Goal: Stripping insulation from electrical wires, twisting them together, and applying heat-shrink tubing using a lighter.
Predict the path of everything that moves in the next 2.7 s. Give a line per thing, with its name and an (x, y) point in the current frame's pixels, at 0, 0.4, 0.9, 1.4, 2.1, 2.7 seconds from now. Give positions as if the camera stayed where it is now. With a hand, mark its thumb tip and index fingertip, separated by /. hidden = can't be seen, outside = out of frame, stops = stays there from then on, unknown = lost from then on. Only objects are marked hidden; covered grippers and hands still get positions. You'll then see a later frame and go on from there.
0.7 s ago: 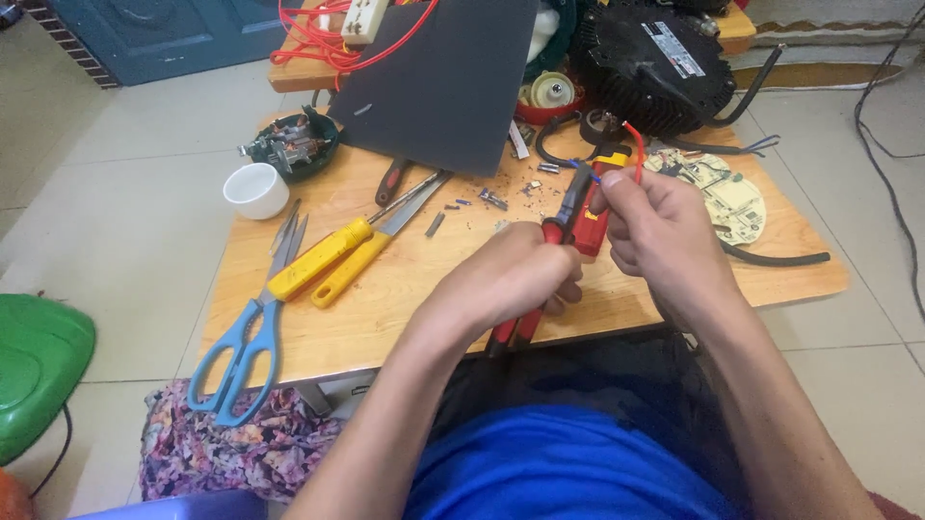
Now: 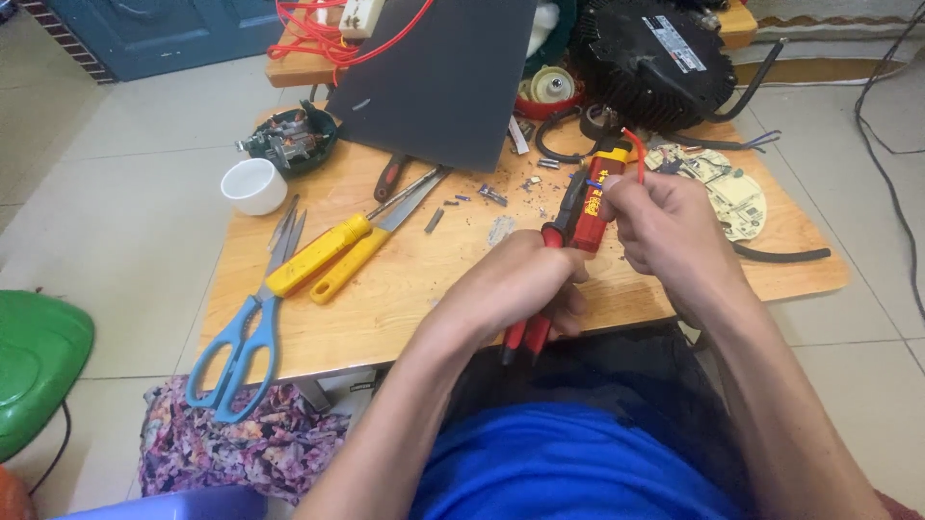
red and black cutting pliers: (551, 253) (594, 261) (594, 269) (541, 233) (501, 242) (433, 211)
black cable with red and blue wire ends: (636, 188) (663, 192) (657, 201) (633, 188) (604, 209) (608, 214)
left hand: (579, 273)/(583, 295) (617, 241)/(626, 254) (617, 247)/(632, 245) (562, 258)/(548, 270) (499, 262)/(490, 258) (437, 229)/(415, 205)
right hand: (610, 179)/(607, 219) (634, 155)/(619, 201) (623, 184)/(620, 227) (605, 170)/(619, 217) (589, 191)/(577, 214) (586, 204)/(576, 207)

